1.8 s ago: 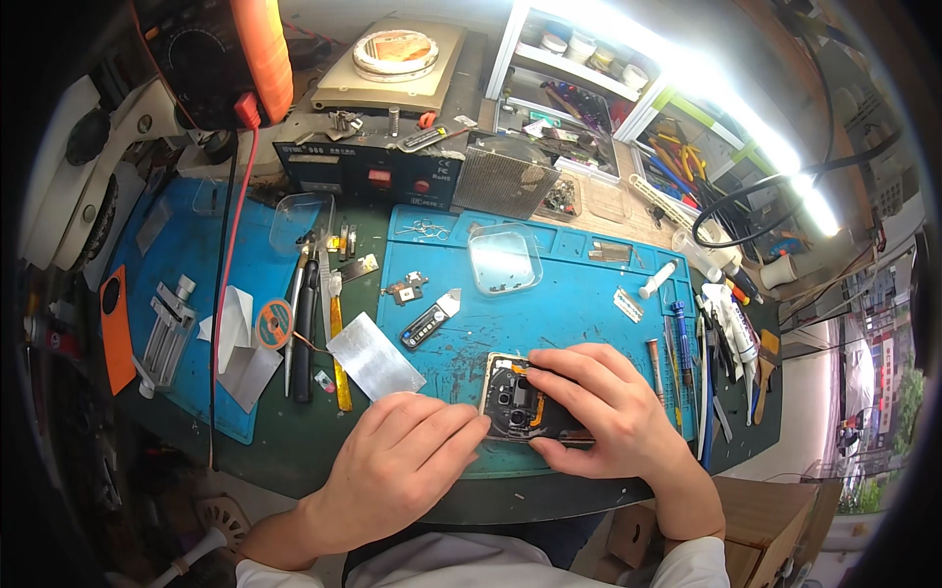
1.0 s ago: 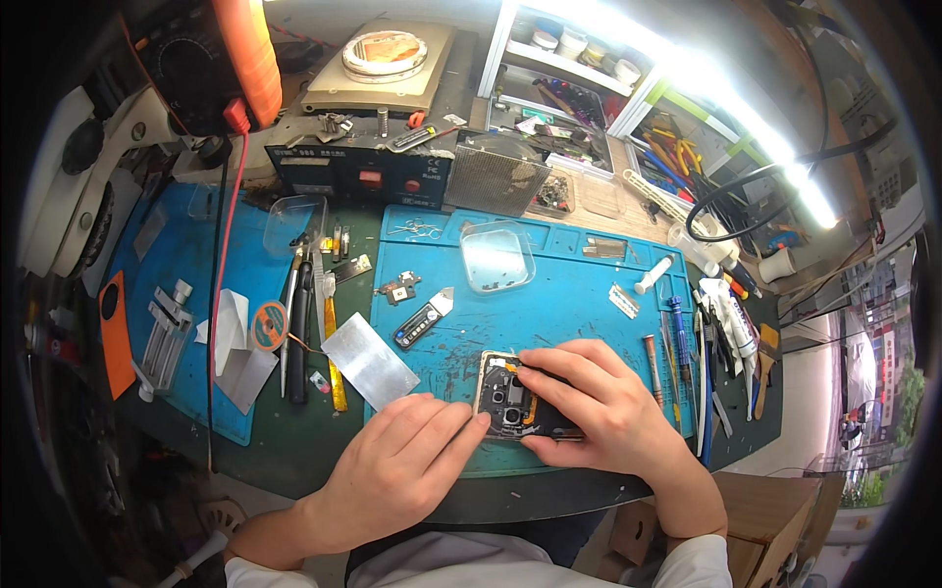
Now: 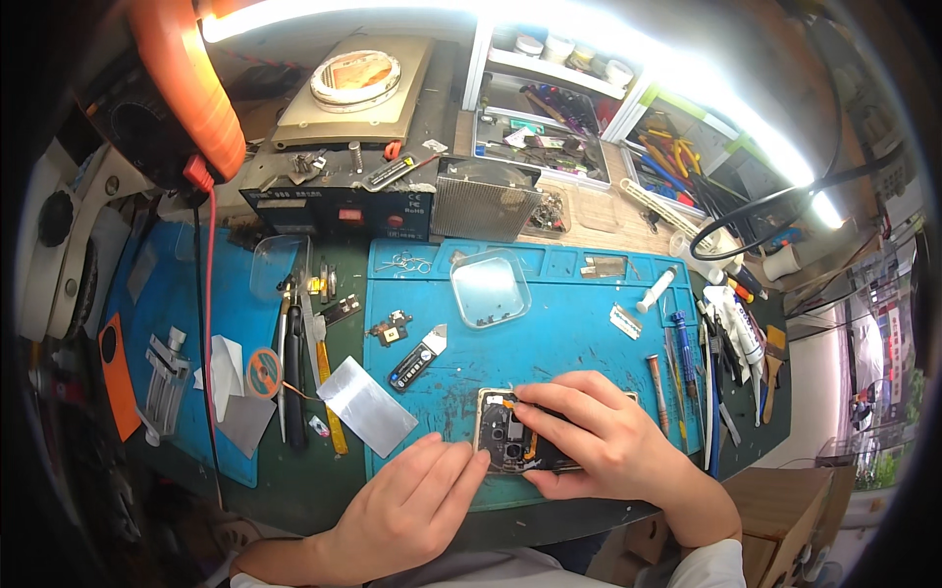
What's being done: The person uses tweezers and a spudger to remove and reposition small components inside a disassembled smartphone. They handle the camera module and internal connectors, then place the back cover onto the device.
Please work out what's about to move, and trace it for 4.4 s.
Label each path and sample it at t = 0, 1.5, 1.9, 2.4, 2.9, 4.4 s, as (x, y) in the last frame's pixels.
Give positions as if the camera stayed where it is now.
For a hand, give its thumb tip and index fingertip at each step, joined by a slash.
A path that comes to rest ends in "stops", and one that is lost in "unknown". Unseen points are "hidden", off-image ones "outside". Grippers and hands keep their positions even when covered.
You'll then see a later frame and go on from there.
left hand: (451, 490)/(477, 458) (451, 501)/(474, 468) (452, 503)/(477, 465) (459, 491)/(464, 419) (469, 488)/(475, 411) (481, 481)/(464, 434)

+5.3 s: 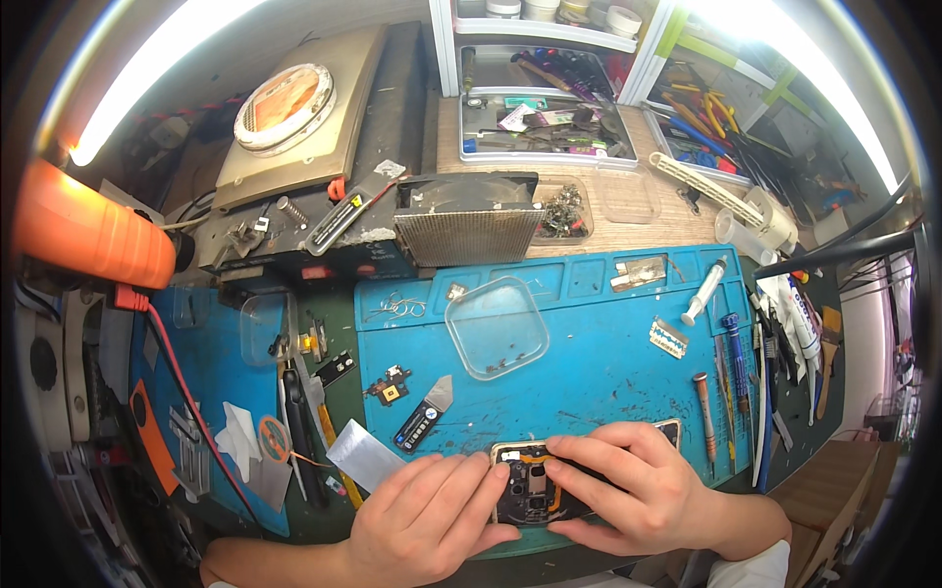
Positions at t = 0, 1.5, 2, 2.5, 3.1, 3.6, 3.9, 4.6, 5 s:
left hand: (512, 528)/(494, 473) (509, 527)/(488, 479) (504, 525)/(486, 481) (502, 528)/(483, 482) (504, 529)/(484, 479) (494, 530)/(468, 477) (495, 528)/(474, 476) (494, 520)/(492, 464) (494, 510)/(496, 460)
right hand: (568, 522)/(557, 465) (566, 522)/(554, 464) (565, 522)/(552, 466) (562, 521)/(551, 465) (558, 528)/(549, 467) (546, 530)/(539, 470) (557, 519)/(545, 464) (558, 517)/(545, 459) (559, 507)/(554, 446)

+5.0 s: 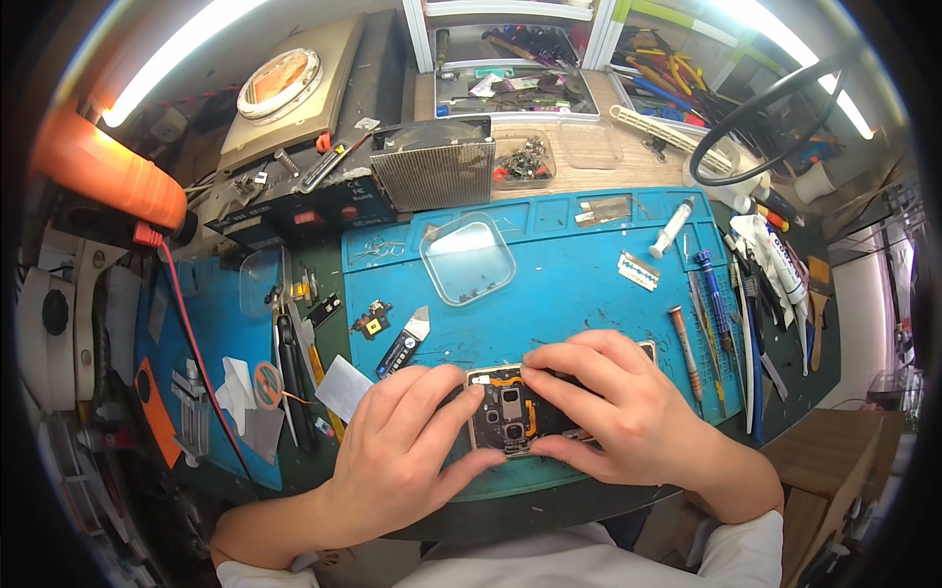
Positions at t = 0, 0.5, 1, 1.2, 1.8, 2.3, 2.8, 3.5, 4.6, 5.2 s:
opened smartphone: (553, 404) (551, 398) (557, 388) (558, 380) (549, 388) (549, 396) (552, 398) (543, 407) (552, 394) (552, 394)
copper-colored precision screwdriver: (687, 356) (687, 356) (687, 356) (680, 330) (657, 329) (669, 335) (669, 335) (669, 335) (606, 232) (539, 227)
left hand: (481, 455)/(477, 395) (476, 442)/(490, 372) (477, 436)/(497, 370) (475, 429)/(493, 365) (488, 430)/(510, 365) (485, 438)/(513, 371) (482, 439)/(510, 372) (479, 454)/(517, 382) (442, 368)/(447, 313) (421, 280)/(420, 255)
right hand: (544, 448)/(533, 379) (585, 428)/(558, 387) (560, 462)/(554, 425) (651, 375)/(663, 347) (605, 365)/(610, 321) (542, 422)/(545, 362) (558, 410)/(548, 375) (562, 418)/(550, 383) (569, 257)/(625, 155) (535, 224)/(554, 188)

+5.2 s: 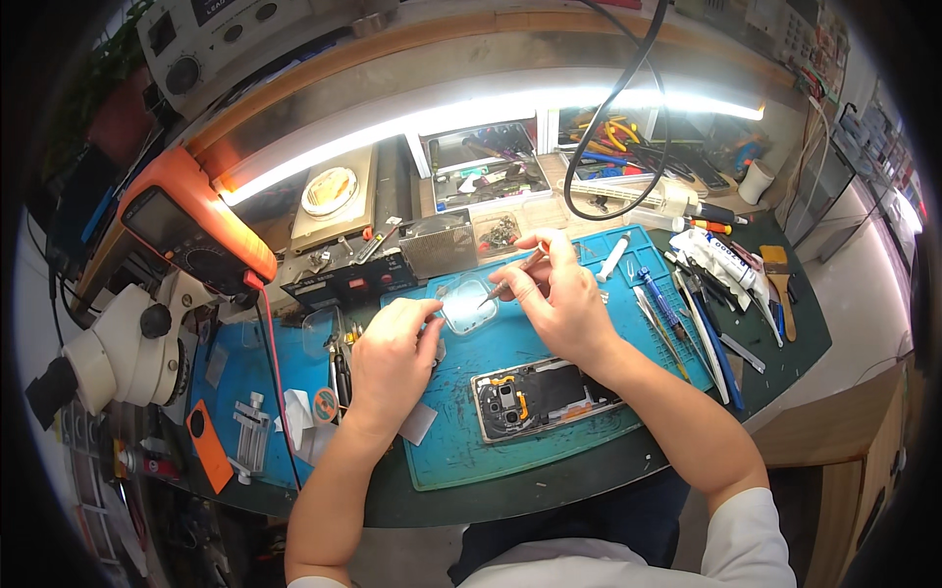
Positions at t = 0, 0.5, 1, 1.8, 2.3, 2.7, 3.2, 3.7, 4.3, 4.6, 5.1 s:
copper-colored precision screwdriver: (512, 276) (502, 298) (520, 314) (583, 327) (571, 374) (555, 383) (558, 379) (557, 379) (558, 379) (562, 316) (534, 276)
left hand: (438, 324)/(436, 306) (461, 336)/(455, 329) (486, 357)/(476, 348) (498, 442)/(498, 378) (498, 444)/(498, 382) (499, 444)/(497, 381) (499, 443)/(499, 380) (500, 442)/(499, 380) (500, 443)/(503, 378) (498, 437)/(501, 375) (438, 358)/(441, 343)
right hand: (508, 273)/(518, 248) (498, 301)/(504, 262) (512, 323)/(509, 253) (571, 333)/(576, 268) (556, 383)/(546, 325) (550, 402)/(519, 365) (548, 399)/(517, 337) (547, 402)/(522, 334) (549, 393)/(521, 337) (558, 321)/(546, 260) (531, 273)/(530, 232)

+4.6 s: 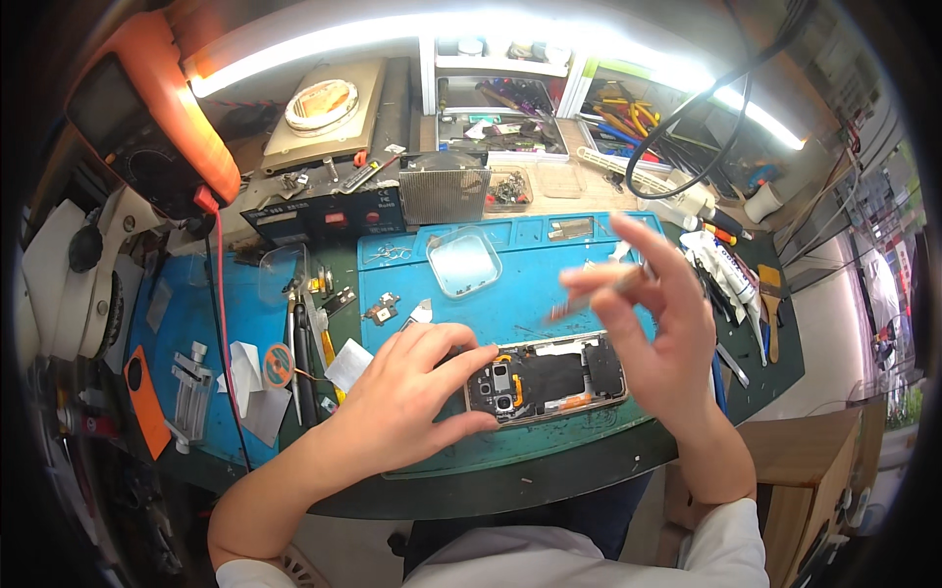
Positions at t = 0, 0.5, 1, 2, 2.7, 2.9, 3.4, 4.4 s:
copper-colored precision screwdriver: (592, 297) (547, 243) (538, 247) (517, 339) (563, 328) (562, 327) (577, 322) (563, 328)
left hand: (480, 421)/(493, 351) (420, 322)/(426, 305) (423, 318)/(426, 293) (462, 364)/(452, 356) (491, 387)/(525, 349) (488, 387)/(523, 351) (489, 381)/(507, 343) (496, 390)/(521, 344)
right hand: (584, 301)/(588, 228) (545, 239)/(551, 193) (540, 243)/(550, 190) (505, 345)/(495, 279) (557, 328)/(546, 260) (554, 328)/(542, 261) (553, 327)/(558, 250) (554, 325)/(547, 261)

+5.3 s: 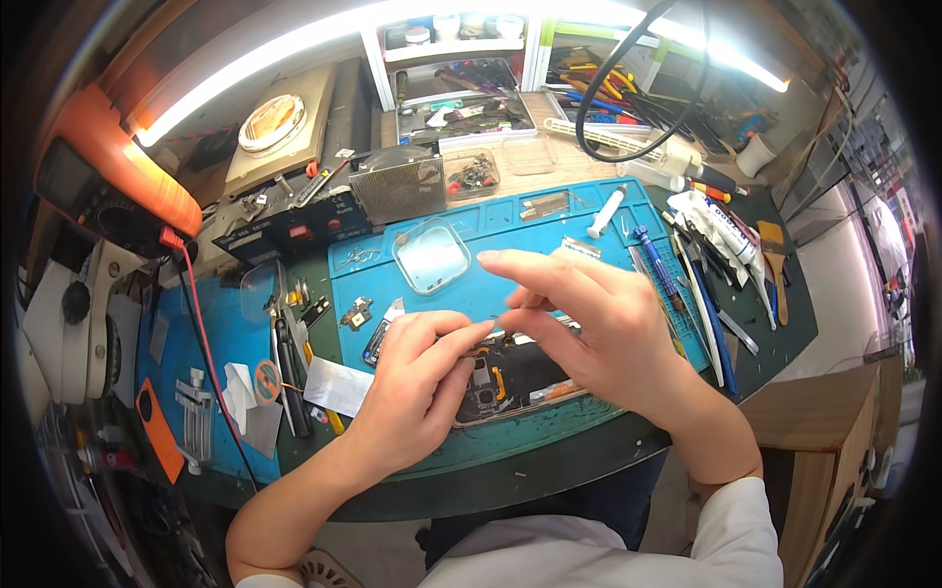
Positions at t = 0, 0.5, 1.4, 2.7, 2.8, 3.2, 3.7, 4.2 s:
copper-colored precision screwdriver: (523, 307) (523, 303) (520, 304) (486, 290) (486, 290) (493, 278) (479, 299) (493, 338)
left hand: (467, 368)/(488, 328) (457, 359)/(483, 325) (421, 334)/(438, 291) (433, 325)/(430, 307) (434, 326)/(431, 309) (410, 312)/(409, 299) (434, 330)/(426, 321) (447, 384)/(437, 370)
right hand: (515, 329)/(489, 257) (519, 321)/(484, 247) (511, 324)/(475, 251) (486, 286)/(478, 229) (485, 288)/(476, 232) (488, 281)/(478, 231) (477, 301)/(465, 245) (485, 347)/(458, 280)

